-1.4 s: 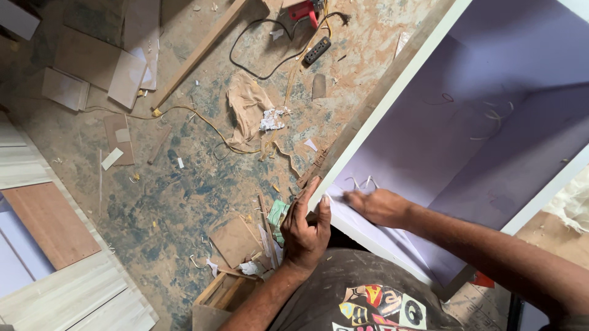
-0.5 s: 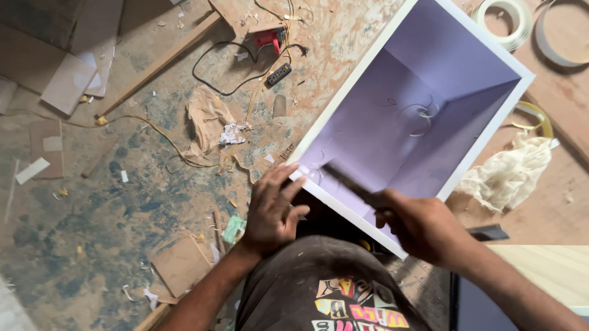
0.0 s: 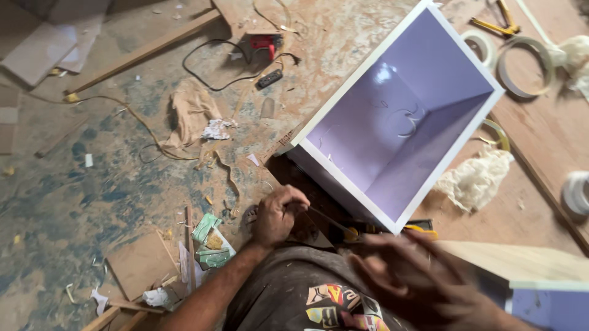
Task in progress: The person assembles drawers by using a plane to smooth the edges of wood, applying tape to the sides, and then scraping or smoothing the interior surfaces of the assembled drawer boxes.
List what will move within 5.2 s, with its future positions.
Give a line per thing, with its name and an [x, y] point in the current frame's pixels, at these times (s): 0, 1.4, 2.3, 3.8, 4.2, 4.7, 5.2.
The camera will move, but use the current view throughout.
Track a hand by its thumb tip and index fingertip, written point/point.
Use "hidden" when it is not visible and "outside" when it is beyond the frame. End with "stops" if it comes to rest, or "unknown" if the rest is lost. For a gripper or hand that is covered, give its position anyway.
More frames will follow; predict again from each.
metal try square: [331, 221] [347, 185] [351, 188] [388, 227] [388, 217] [388, 200] [334, 173]
left hand: [306, 203]/[307, 204] [306, 158]/[302, 151] [311, 166]/[309, 163] [336, 195]/[336, 198] [351, 238]/[348, 233] [336, 229]/[332, 224] [343, 211]/[342, 205]
right hand: [370, 270]/[374, 246] [370, 185]/[394, 208] [386, 201]/[384, 205] [429, 244]/[419, 233] [445, 293]/[443, 284] [422, 233]/[421, 188] [333, 165]/[332, 157]

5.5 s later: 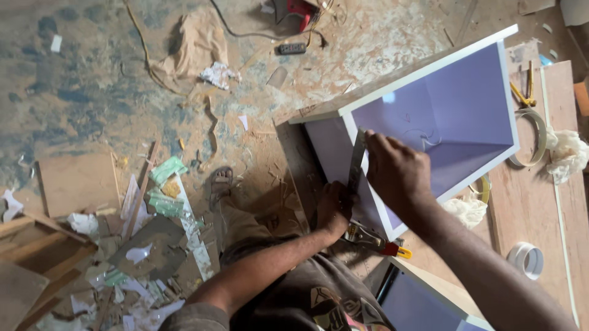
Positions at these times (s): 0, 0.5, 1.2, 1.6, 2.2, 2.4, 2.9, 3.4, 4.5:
metal try square: [357, 158] [370, 136] [354, 135] [344, 142] [293, 198] [324, 189] [351, 123] [341, 124] [426, 234]
left hand: [347, 198]/[349, 196] [348, 185]/[348, 181] [339, 167]/[337, 170] [336, 162]/[335, 166] [331, 232]/[311, 168] [324, 171]/[319, 162] [324, 169]/[321, 152] [328, 172]/[324, 152] [423, 202]/[401, 185]
right hand: [372, 144]/[373, 139] [392, 135]/[390, 127] [370, 132]/[369, 126] [358, 136]/[354, 124] [346, 196]/[340, 188] [339, 202]/[340, 186] [361, 131]/[374, 124] [343, 131]/[354, 122] [429, 257]/[454, 243]

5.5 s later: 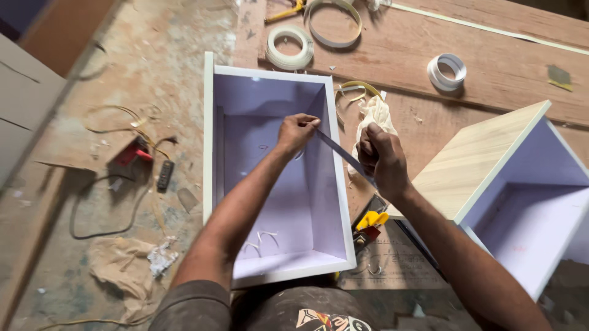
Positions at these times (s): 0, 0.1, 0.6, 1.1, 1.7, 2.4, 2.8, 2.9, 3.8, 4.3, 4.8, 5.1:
metal try square: [348, 157] [344, 146] [330, 147] [336, 163] [337, 187] [334, 213] [347, 234] [341, 233] [338, 145] [334, 129] [338, 128] [338, 125]
left hand: [319, 121]/[317, 120] [324, 121]/[323, 122] [319, 129]/[316, 134] [324, 143]/[320, 144] [321, 163]/[318, 166] [318, 185]/[317, 188] [325, 202]/[321, 205] [324, 203]/[320, 205] [302, 206]/[300, 196] [326, 204]/[311, 190] [324, 168]/[321, 156] [324, 168]/[325, 153]
right hand: [376, 125]/[376, 153] [354, 112]/[360, 139] [334, 119]/[336, 138] [346, 137]/[349, 159] [351, 180]/[351, 201] [348, 211]/[350, 231] [365, 233]/[367, 259] [362, 232]/[362, 256] [384, 199]/[353, 180] [372, 144]/[360, 143] [354, 136]/[344, 120] [350, 115]/[346, 102]

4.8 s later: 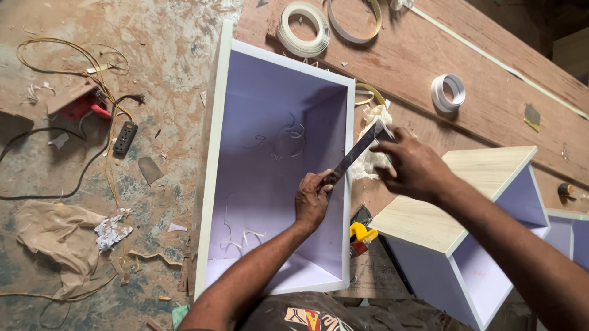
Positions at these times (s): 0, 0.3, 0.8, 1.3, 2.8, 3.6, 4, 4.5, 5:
wooden drawer with lavender interior: [276, 170] [276, 170] [276, 170] [276, 170] [276, 170] [276, 170] [276, 170] [264, 180] [234, 179]
metal try square: [358, 149] [358, 146] [341, 144] [354, 121] [428, 177] outside outside outside outside
left hand: [330, 186]/[329, 171] [331, 185]/[335, 170] [322, 187]/[325, 174] [332, 160]/[336, 151] [354, 121]/[333, 108] [415, 242]/[402, 223] [350, 273]/[364, 218] [265, 309]/[278, 292] [237, 319]/[252, 291]
right hand: [379, 167]/[370, 146] [380, 143]/[377, 126] [355, 122]/[356, 127] [373, 91]/[377, 97] [464, 207]/[470, 195] outside outside outside outside

